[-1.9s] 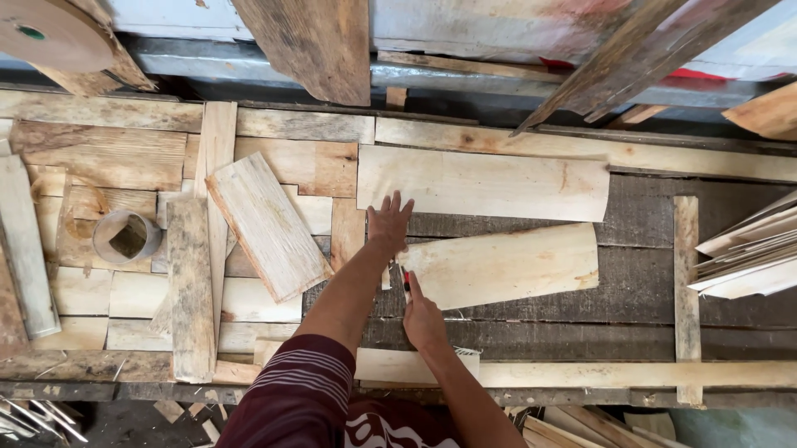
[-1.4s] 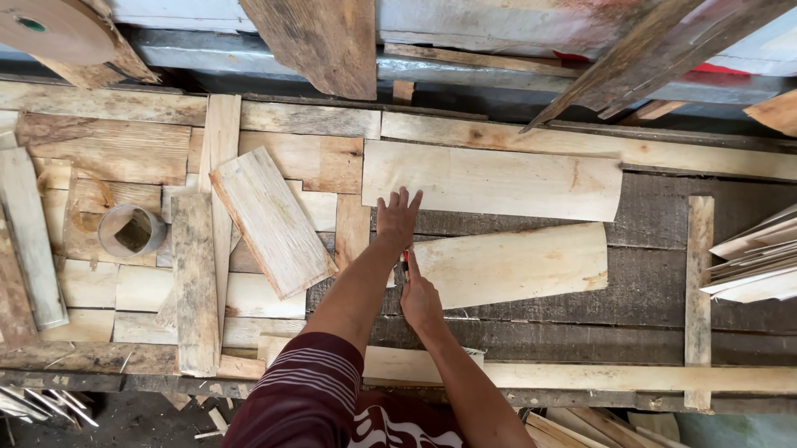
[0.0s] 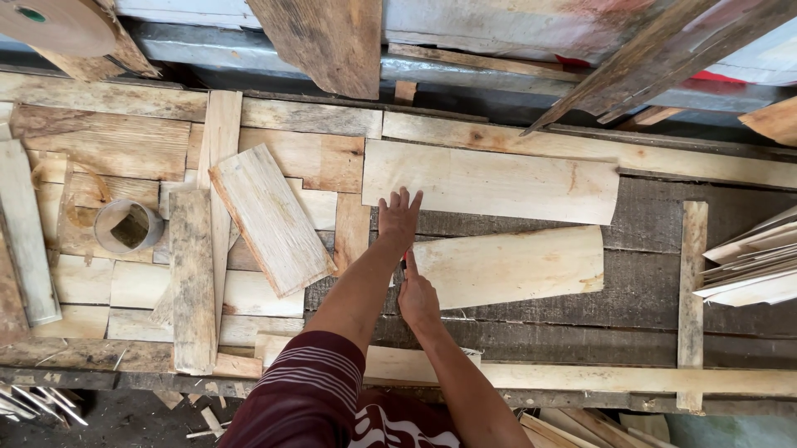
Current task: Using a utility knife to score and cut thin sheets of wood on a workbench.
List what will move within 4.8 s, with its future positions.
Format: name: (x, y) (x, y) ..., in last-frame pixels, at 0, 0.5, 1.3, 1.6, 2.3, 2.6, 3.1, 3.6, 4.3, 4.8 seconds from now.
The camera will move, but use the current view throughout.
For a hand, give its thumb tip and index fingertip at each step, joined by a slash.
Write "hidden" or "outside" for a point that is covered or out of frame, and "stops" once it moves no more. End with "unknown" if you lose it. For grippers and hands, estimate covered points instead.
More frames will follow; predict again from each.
red utility knife: (405, 266) (408, 269) (415, 295) (453, 282) (449, 290) stops
shorter pale wood veneer sheet: (508, 268) (508, 268) (508, 268) (508, 268) (508, 268) (508, 268) (508, 268) (509, 274) (498, 283) (498, 283)
bunch of small wood scraps: (393, 282) (393, 282) (393, 282) (393, 282) (393, 282) (393, 282) (393, 282) (384, 270) (379, 281) (377, 290)
left hand: (407, 244)/(419, 189) (407, 246)/(419, 192) (409, 242)/(422, 195) (407, 235)/(412, 210) (402, 261)/(398, 250) (398, 258)/(398, 247) (390, 252)/(391, 247) (362, 259)/(366, 248) (367, 264)/(370, 260) (368, 263)/(371, 259)
right hand: (404, 281)/(414, 247) (404, 282)/(413, 248) (417, 305)/(423, 275) (450, 286)/(453, 282) (405, 291)/(420, 267) (407, 294)/(421, 264) (409, 293)/(424, 263) (391, 272)/(391, 248) (389, 271)/(379, 256) (393, 262)/(390, 258)

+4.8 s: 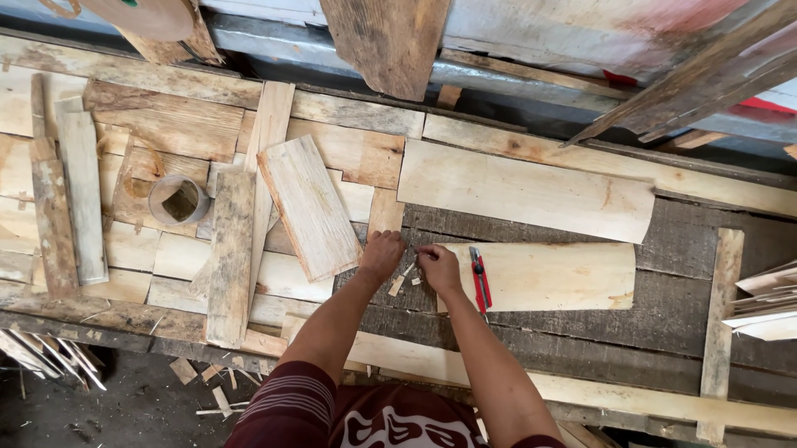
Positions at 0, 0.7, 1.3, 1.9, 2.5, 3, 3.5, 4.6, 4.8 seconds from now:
bunch of small wood scraps: (402, 280) (425, 270) (411, 277) (400, 281) (400, 274) (401, 268) (415, 263) hidden hidden
left hand: (396, 253)/(399, 250) (422, 269)/(426, 262) (408, 256)/(405, 254) (401, 251)/(397, 246) (389, 267)/(388, 260) (396, 278)/(395, 267) (389, 268)/(384, 259) (396, 251)/(393, 242) (402, 259)/(400, 255)
right hand: (420, 254)/(418, 250) (436, 258)/(430, 260) (426, 260)/(424, 259) (420, 263)/(424, 262) (413, 275)/(417, 264) (422, 267)/(426, 265) (415, 257)/(423, 256) (419, 265)/(422, 258) (421, 265)/(421, 262)

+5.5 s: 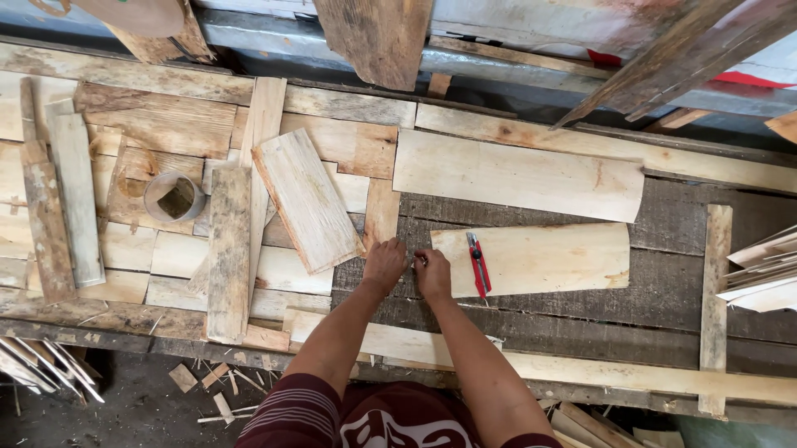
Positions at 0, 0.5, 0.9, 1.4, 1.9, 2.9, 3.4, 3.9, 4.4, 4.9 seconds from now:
bunch of small wood scraps: (420, 260) (428, 260) (440, 261) (439, 271) hidden hidden hidden hidden (420, 269) (427, 267)
left hand: (399, 257)/(399, 250) (392, 250)/(384, 251) (392, 254)/(396, 258) (391, 261)/(391, 260) (396, 264)/(393, 264) (380, 255)/(374, 250) (388, 261)/(390, 258) (399, 278)/(395, 273) stops
right hand: (416, 258)/(417, 252) (419, 259)/(420, 255) (446, 256)/(443, 251) (440, 262)/(437, 255) (425, 274)/(430, 274) (404, 282)/(403, 278) (423, 259)/(420, 261) (419, 252)/(425, 254) (412, 269)/(410, 262) (417, 266)/(422, 266)

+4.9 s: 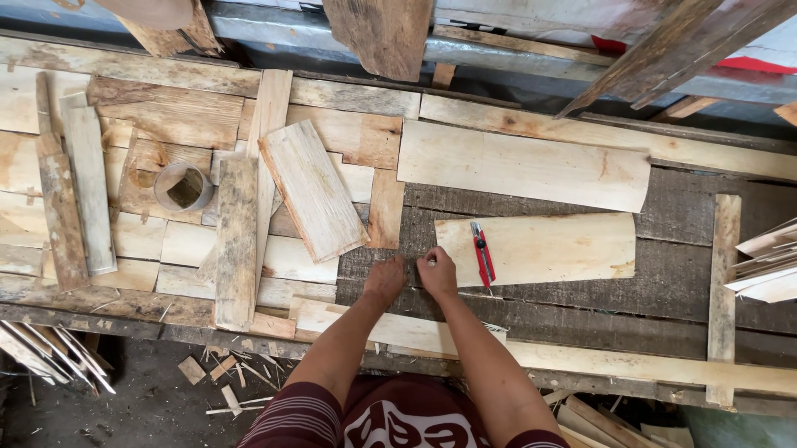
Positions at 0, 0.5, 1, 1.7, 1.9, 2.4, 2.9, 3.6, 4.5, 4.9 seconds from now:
red utility knife: (483, 255) (483, 255) (483, 255) (483, 255) (483, 255) hidden hidden (478, 271) (483, 274) (459, 250)
shorter pale wood veneer sheet: (537, 249) (537, 249) (537, 249) (537, 249) (537, 249) (537, 249) (537, 249) (537, 249) (526, 240) (500, 227)
bunch of small wood scraps: (432, 260) hidden hidden (433, 202) (444, 179) (467, 108) hidden hidden hidden hidden
left hand: (400, 270)/(397, 265) (386, 258)/(381, 254) (404, 236)/(403, 242) (437, 197)/(441, 186) (448, 163)/(453, 155) (442, 131)/(440, 126) (431, 160)/(434, 161) (424, 245)/(422, 241) (439, 244)/(427, 244) (405, 219)/(400, 214)
right hand: (422, 259)/(428, 259) (404, 270)/(405, 264) (412, 245)/(408, 249) (437, 201)/(429, 195) (449, 176)/(446, 175) (486, 104)/(471, 98) (475, 120)/(467, 120) (463, 256)/(480, 246) (479, 273)/(489, 265) (460, 248)/(467, 238)

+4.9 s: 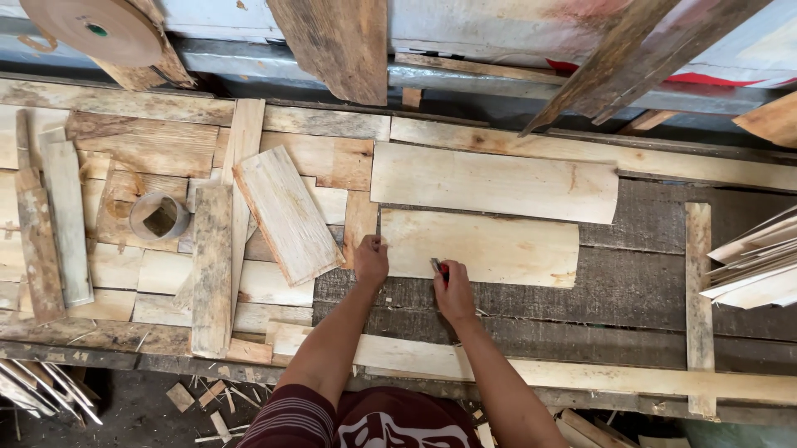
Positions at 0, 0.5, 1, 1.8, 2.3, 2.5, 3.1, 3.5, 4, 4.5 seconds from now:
red utility knife: (442, 271) (447, 265) (446, 256) (429, 263) (429, 262) (428, 263) (446, 259) (454, 261) (458, 274) (485, 304)
left hand: (384, 243)/(379, 238) (374, 244)/(376, 232) (392, 267)/(380, 228) (381, 267)/(371, 231) (379, 265)/(372, 232) (379, 265)/(372, 232) (381, 266)/(372, 233) (382, 266)/(373, 233) (392, 249)/(379, 233) (399, 256)/(395, 247)
right hand: (437, 272)/(444, 261) (435, 257)/(444, 247) (438, 257)/(450, 244) (421, 267)/(425, 245) (420, 266)/(425, 244) (422, 267)/(426, 245) (435, 262)/(445, 241) (450, 269)/(457, 245) (447, 276)/(466, 254) (484, 280)/(494, 288)

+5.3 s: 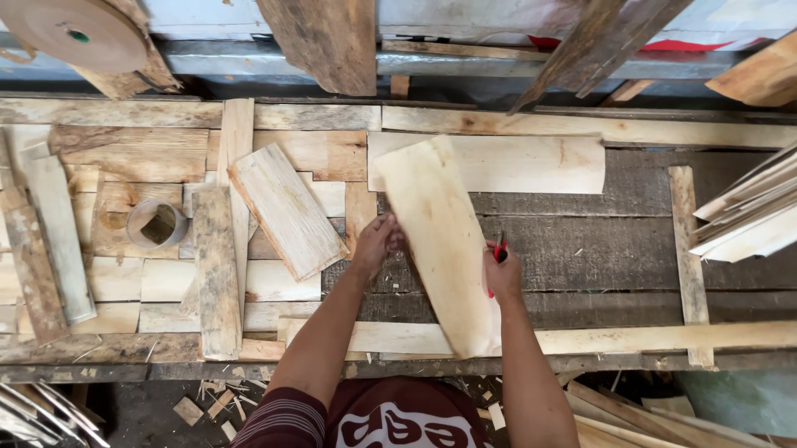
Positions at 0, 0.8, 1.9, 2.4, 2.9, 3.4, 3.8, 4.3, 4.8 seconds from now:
red utility knife: (498, 258) (453, 278) (490, 256) (475, 206) (482, 187) (480, 188) (479, 190) (475, 189) (480, 220)
shorter pale wood veneer sheet: (442, 246) (456, 223) (477, 212) (439, 225) (476, 217) (473, 214) stops
left hand: (389, 218)/(401, 220) (400, 243)/(404, 239) (403, 215)/(403, 218) (411, 243)/(413, 244) (375, 227)/(370, 213) (381, 231)/(371, 208) stops
right hand: (486, 248)/(486, 243) (452, 255)/(447, 256) (483, 237)/(481, 242) (463, 206)/(474, 202) (470, 191)/(478, 184) (469, 189)/(477, 182) (469, 191)/(477, 187) (468, 192)/(475, 185) (475, 223)/(485, 202)

